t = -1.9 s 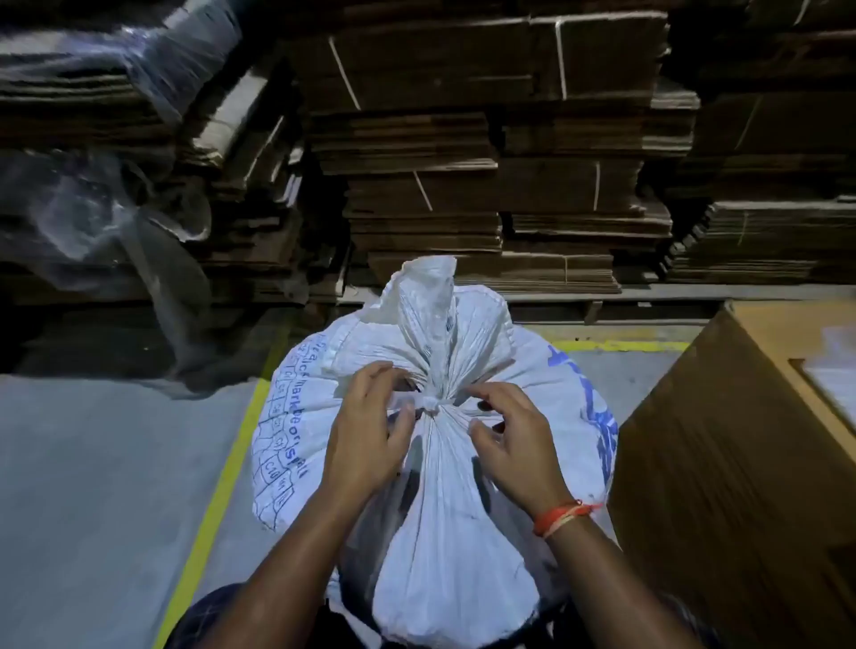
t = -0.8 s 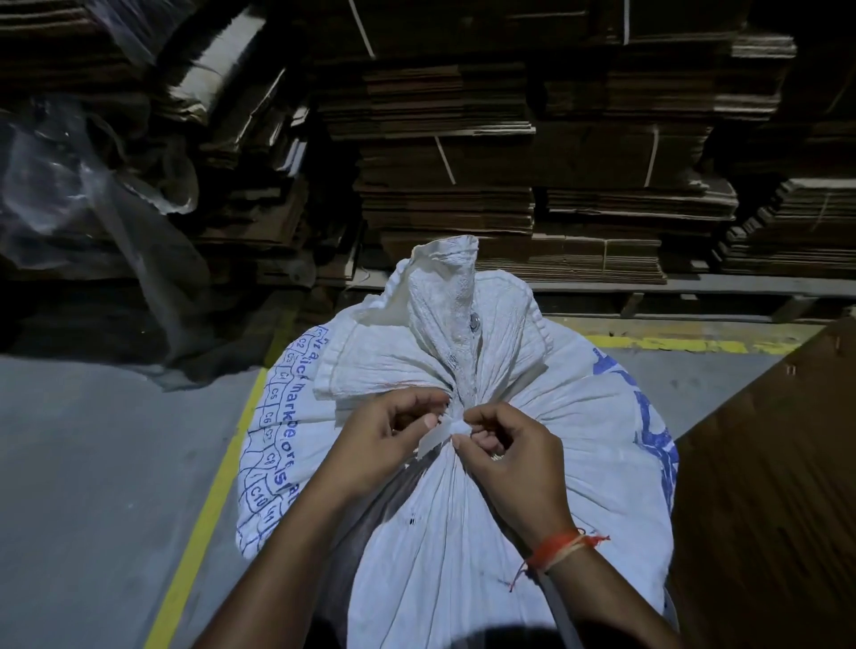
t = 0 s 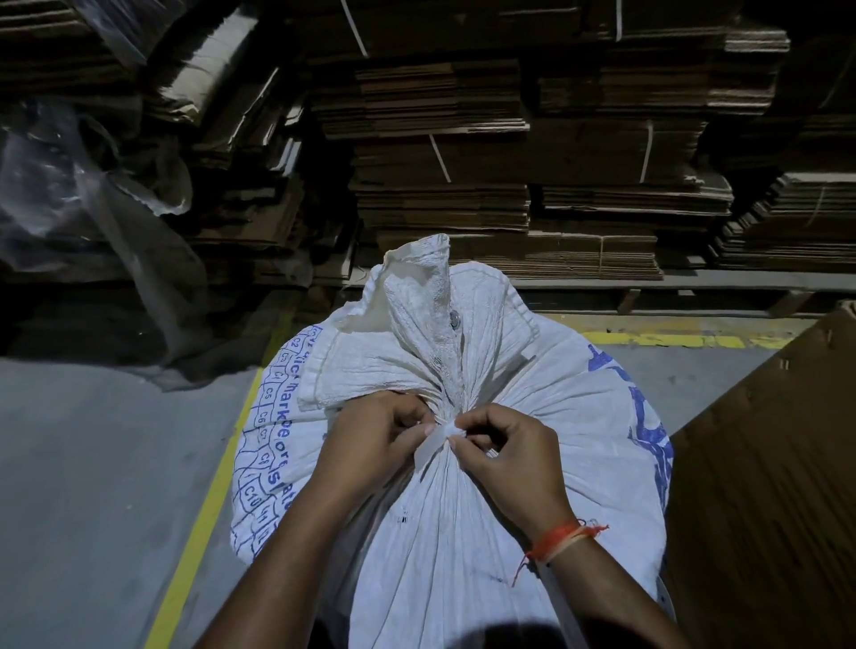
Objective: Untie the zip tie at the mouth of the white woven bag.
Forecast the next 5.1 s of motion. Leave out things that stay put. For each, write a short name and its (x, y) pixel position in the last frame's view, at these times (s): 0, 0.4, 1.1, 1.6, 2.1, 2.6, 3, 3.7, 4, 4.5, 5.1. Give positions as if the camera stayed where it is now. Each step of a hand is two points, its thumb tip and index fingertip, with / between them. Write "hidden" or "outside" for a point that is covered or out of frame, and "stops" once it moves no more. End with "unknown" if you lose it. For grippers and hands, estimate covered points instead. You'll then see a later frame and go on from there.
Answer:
left hand: (435, 427)/(431, 430) (437, 423)/(431, 434) (435, 433)/(429, 447) (433, 432)/(429, 445) (436, 431)/(430, 446) (438, 435)/(434, 450) (440, 437)/(438, 453) (424, 445)/(429, 451) (425, 446)/(432, 453) (432, 449)/(440, 454) (435, 447)/(440, 455)
right hand: (457, 442)/(456, 431) (454, 438)/(456, 426) (456, 451)/(460, 440) (455, 451)/(459, 439) (454, 451)/(457, 441) (456, 453)/(458, 447) stops

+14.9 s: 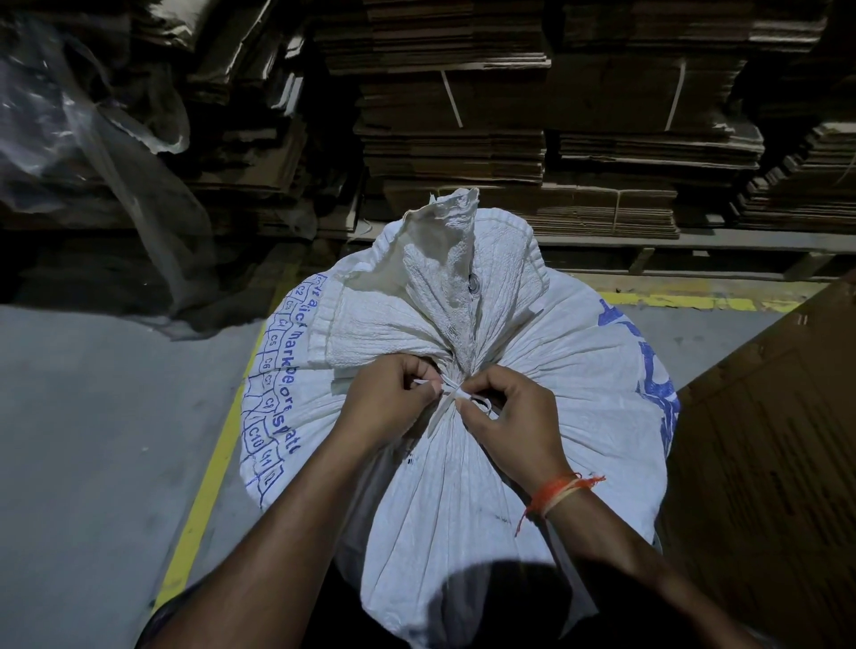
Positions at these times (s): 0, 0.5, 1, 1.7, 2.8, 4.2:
left hand: (434, 386)/(436, 392) (444, 385)/(444, 395) (442, 387)/(446, 396) (439, 390)/(444, 400) (435, 388)/(438, 395) (457, 399)/(450, 390)

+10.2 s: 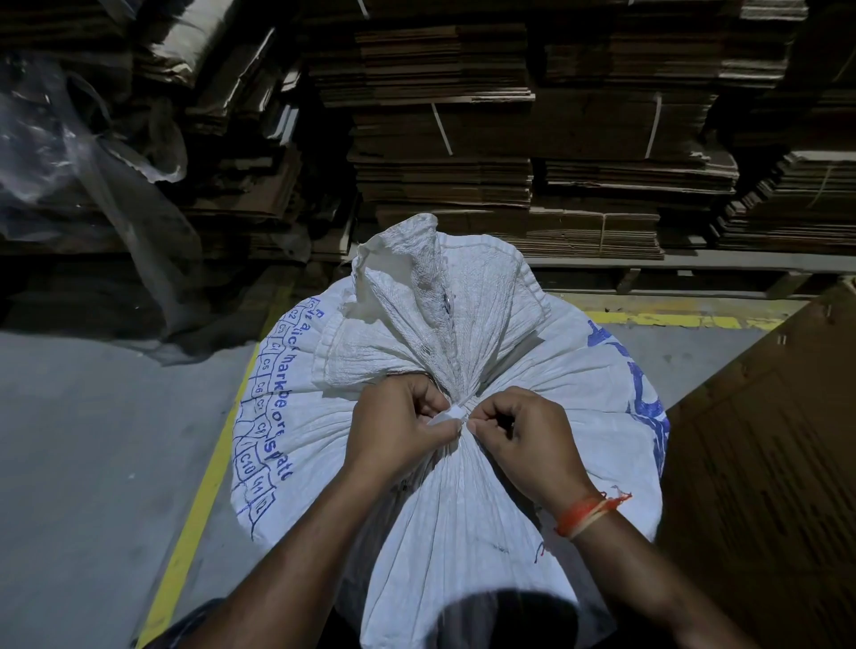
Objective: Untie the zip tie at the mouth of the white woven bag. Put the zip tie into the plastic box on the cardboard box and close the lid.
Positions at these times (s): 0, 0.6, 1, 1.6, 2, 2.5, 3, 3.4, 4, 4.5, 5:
white zip tie: (459, 412) (459, 413) (458, 412) (458, 412) (459, 411) (459, 412) (458, 421) (478, 423) (547, 434) (615, 482) (686, 521)
left hand: (464, 424)/(444, 416) (464, 423)/(445, 416) (462, 423)/(445, 416) (463, 425)/(445, 417) (462, 425)/(446, 417) (462, 420)/(451, 419) (436, 415)/(452, 412) (445, 413)/(437, 422) (437, 424)/(439, 424) (545, 423)/(561, 398) (531, 399)/(524, 401)
right hand: (473, 424)/(478, 429) (475, 427)/(477, 430) (489, 432)/(486, 434) (475, 424)/(479, 433) (483, 426)/(481, 431) (468, 413)/(480, 407) (439, 427)/(464, 419) (474, 419)/(490, 420) (560, 454)/(552, 456) (644, 530)/(638, 520) (678, 526)/(677, 508)

